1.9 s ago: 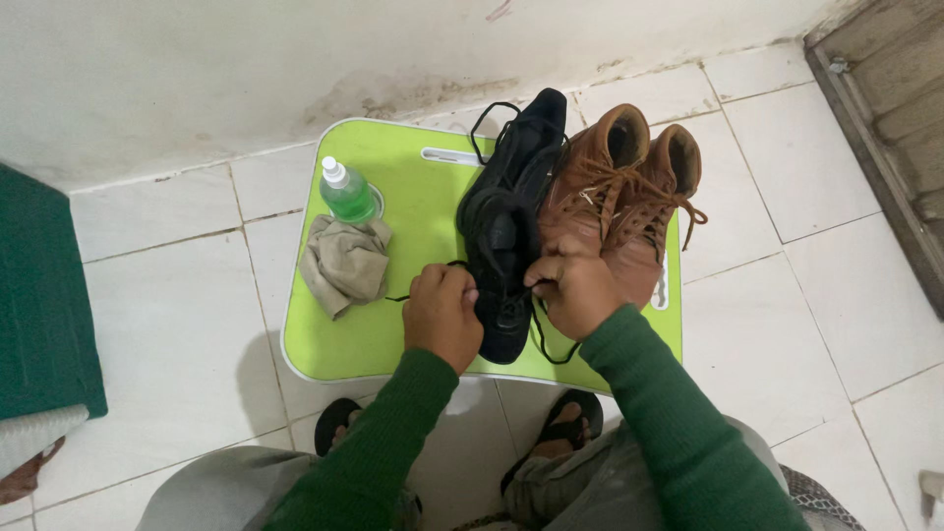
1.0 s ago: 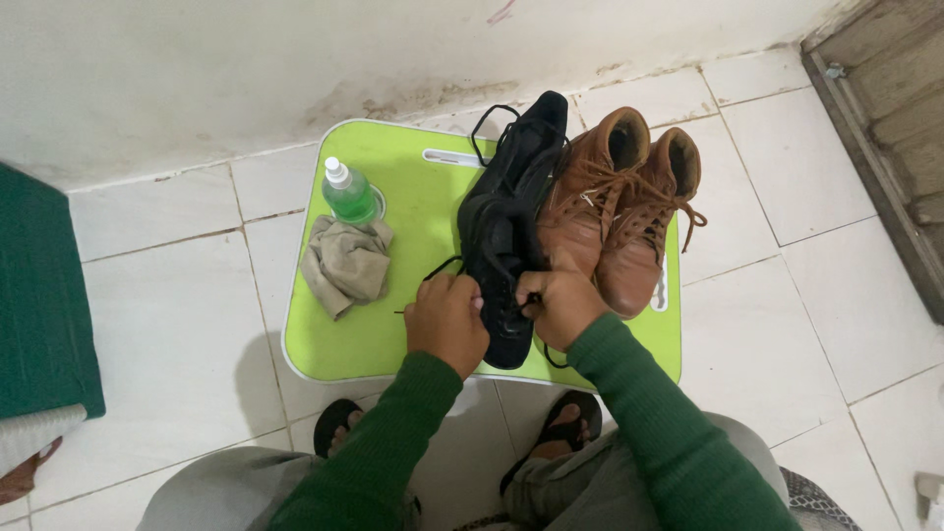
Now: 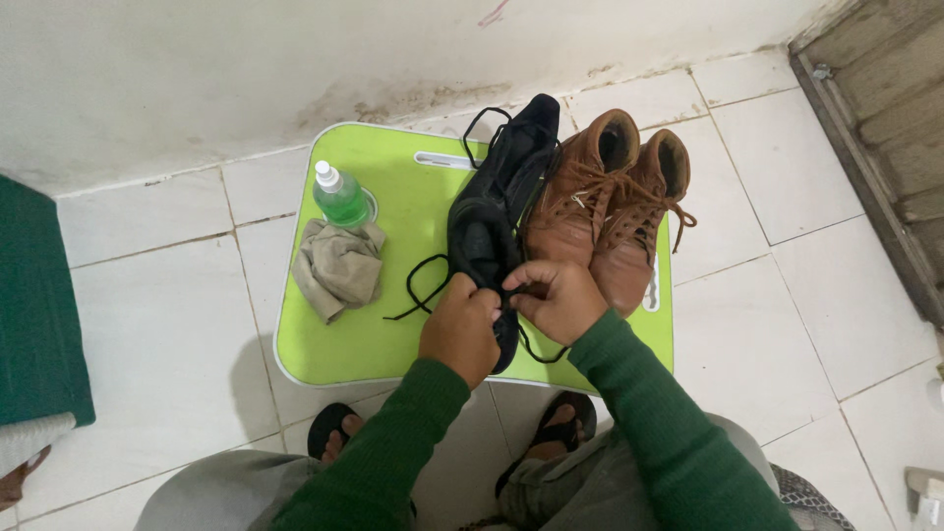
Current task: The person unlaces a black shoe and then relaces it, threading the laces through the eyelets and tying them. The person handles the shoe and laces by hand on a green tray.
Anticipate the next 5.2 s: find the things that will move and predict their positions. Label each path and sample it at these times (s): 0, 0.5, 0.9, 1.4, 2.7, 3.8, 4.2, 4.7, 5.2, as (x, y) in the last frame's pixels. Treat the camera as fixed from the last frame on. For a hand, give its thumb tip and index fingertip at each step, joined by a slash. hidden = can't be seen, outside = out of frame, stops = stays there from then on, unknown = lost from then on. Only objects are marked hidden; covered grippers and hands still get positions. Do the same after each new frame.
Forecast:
black shoelace: (447, 288) (480, 312) (432, 280) (478, 312) (435, 267) (419, 258) (431, 248) (416, 291) (393, 290)
left hand: (493, 315)/(494, 310) (479, 313)/(478, 310) (489, 309)/(492, 298) (478, 307)/(482, 304) (430, 265)/(430, 262) (405, 249)/(410, 251) (424, 250)/(436, 249) (415, 341)/(419, 336) (445, 320)/(476, 271)
right hand: (514, 301)/(507, 287) (524, 294)/(517, 278) (516, 298)/(510, 283) (516, 300)/(509, 285) (514, 302)/(510, 287) (517, 302)/(513, 287) (508, 302)/(502, 290) (473, 316)/(479, 304) (480, 309)/(483, 299)

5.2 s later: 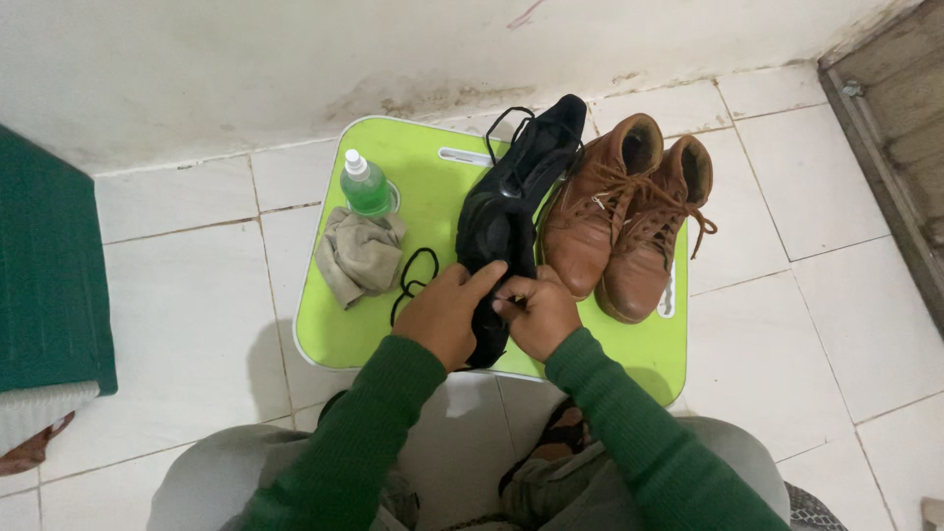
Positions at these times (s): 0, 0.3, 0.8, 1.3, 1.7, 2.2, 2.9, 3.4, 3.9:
black shoelace: (416, 283) (498, 310) (491, 309) (501, 308) (522, 284) (492, 291) (545, 266) (535, 270) (496, 293)
left hand: (465, 316)/(498, 269) (467, 281)/(472, 268) (476, 285)/(467, 270) (467, 279)/(458, 264) (475, 278)/(462, 265) (483, 283)/(472, 270) (475, 281)/(462, 270) (484, 282)/(470, 270) (490, 289)/(480, 280)
right hand: (498, 308)/(501, 297) (508, 301)/(510, 300) (502, 309)/(507, 289) (513, 303)/(507, 300) (522, 287)/(528, 286) (510, 301)/(490, 277) (577, 265)/(577, 266) (559, 265)/(552, 254) (516, 303)/(501, 291)

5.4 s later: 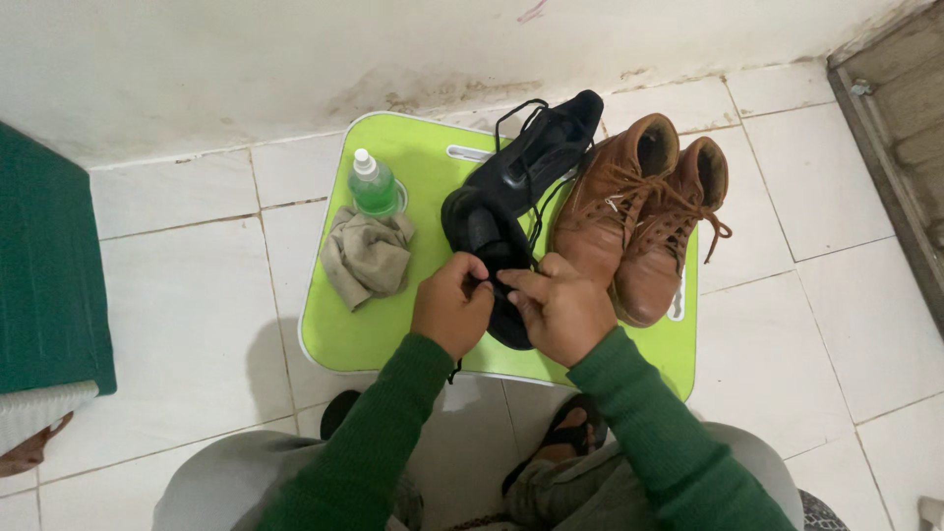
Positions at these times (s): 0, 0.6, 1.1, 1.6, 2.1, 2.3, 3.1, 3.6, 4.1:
black shoelace: (503, 292) (515, 295) (555, 225) (560, 234) (554, 222) stops
left hand: (485, 284)/(481, 277) (477, 284)/(476, 273) (465, 273)/(467, 266) (487, 299)/(488, 291) (495, 299)/(485, 306) (491, 303)/(485, 305) (495, 304)/(489, 304) (479, 308)/(484, 303) (487, 315)/(493, 311)
right hand: (516, 298)/(506, 276) (526, 289)/(521, 288) (579, 246)/(577, 244) (582, 245)/(583, 218) (499, 288)/(513, 257) (501, 289)/(513, 244) (511, 280)/(523, 285) (530, 276)/(530, 290) (511, 289)/(519, 306)

